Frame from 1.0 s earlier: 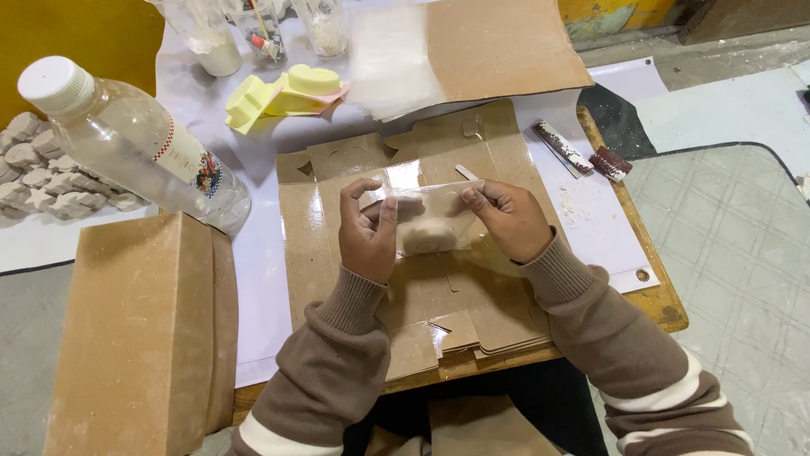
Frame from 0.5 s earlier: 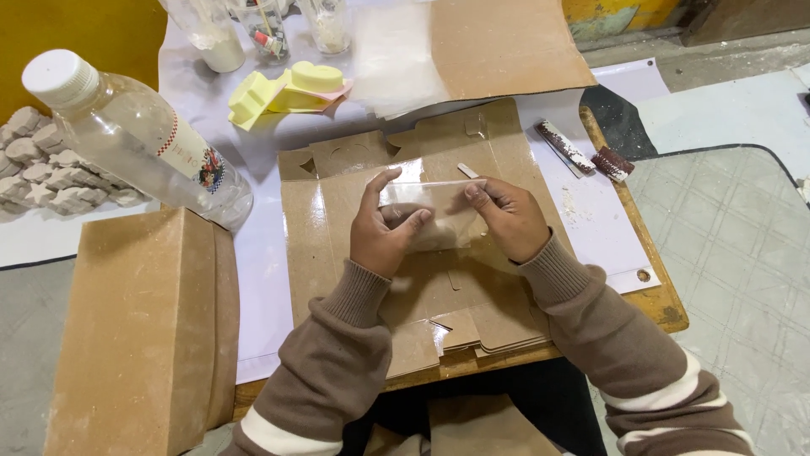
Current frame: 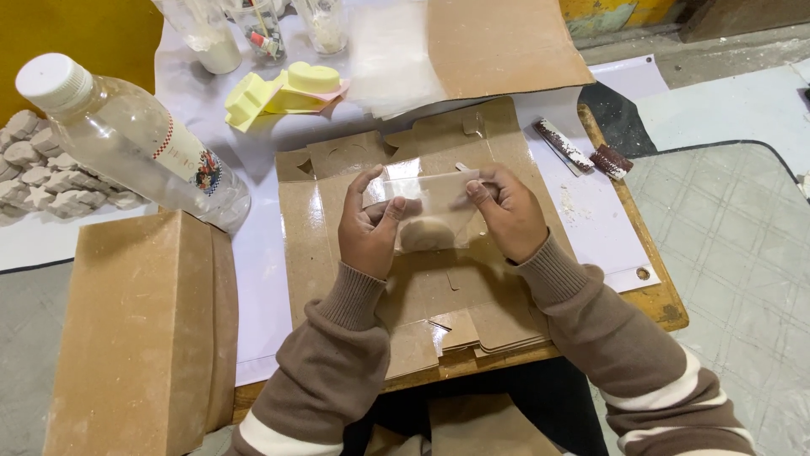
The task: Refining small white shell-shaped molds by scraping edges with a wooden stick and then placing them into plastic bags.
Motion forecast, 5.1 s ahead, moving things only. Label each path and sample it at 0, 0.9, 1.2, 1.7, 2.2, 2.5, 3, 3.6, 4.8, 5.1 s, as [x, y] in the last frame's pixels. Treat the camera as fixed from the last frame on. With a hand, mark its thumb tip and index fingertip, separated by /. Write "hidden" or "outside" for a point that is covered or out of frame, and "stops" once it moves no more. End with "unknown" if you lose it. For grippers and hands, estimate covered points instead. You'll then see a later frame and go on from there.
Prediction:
white spiral shell mold in clear plastic bag: [428, 223] [425, 228] [426, 231] [429, 229] [429, 231] [438, 231] [422, 220] [421, 225] [485, 14] [482, 15]
left hand: [399, 197]/[375, 163] [399, 208]/[394, 188] [398, 206]/[399, 208] [410, 211]/[399, 197] [399, 208]/[390, 195] [433, 249]/[433, 220] [428, 229]/[403, 191] [415, 212]/[385, 201] [387, 218]/[381, 203] [386, 220]/[380, 206]
right hand: [467, 181]/[461, 175] [457, 206]/[453, 194] [455, 204]/[455, 200] [454, 201]/[450, 202] [461, 208]/[447, 203] [462, 213]/[444, 214] [435, 233]/[433, 200] [427, 225]/[429, 209] outside outside

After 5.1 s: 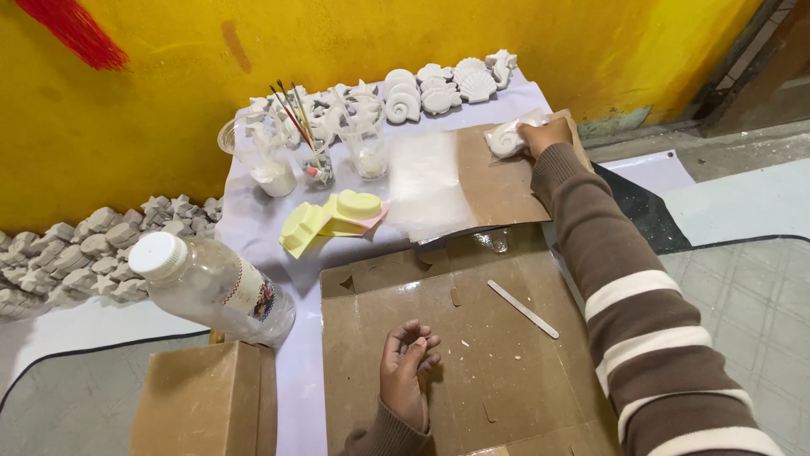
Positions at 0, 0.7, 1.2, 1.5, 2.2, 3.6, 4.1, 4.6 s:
small white fish-shaped plaster mold: [439, 100] [439, 100] [439, 100] [430, 99] [439, 105] [426, 352] [436, 352] [446, 355]
flat wooden stick: [523, 309] [523, 309] [523, 309] [523, 309] [523, 309] [550, 298] [518, 312] [501, 323]
left hand: [421, 342]/[416, 325] [423, 347]/[418, 329] [491, 412]/[485, 383] [491, 389]/[489, 392] [480, 390]/[475, 381] [433, 346]/[419, 313] [449, 352]/[435, 312] [454, 357]/[438, 308]
right hand: [518, 125]/[547, 124] [458, 151]/[456, 140] [462, 113]/[450, 100] [440, 105]/[427, 94] [434, 113]/[444, 97] [549, 306]/[551, 299] [515, 334]/[518, 327] [505, 338]/[496, 326]

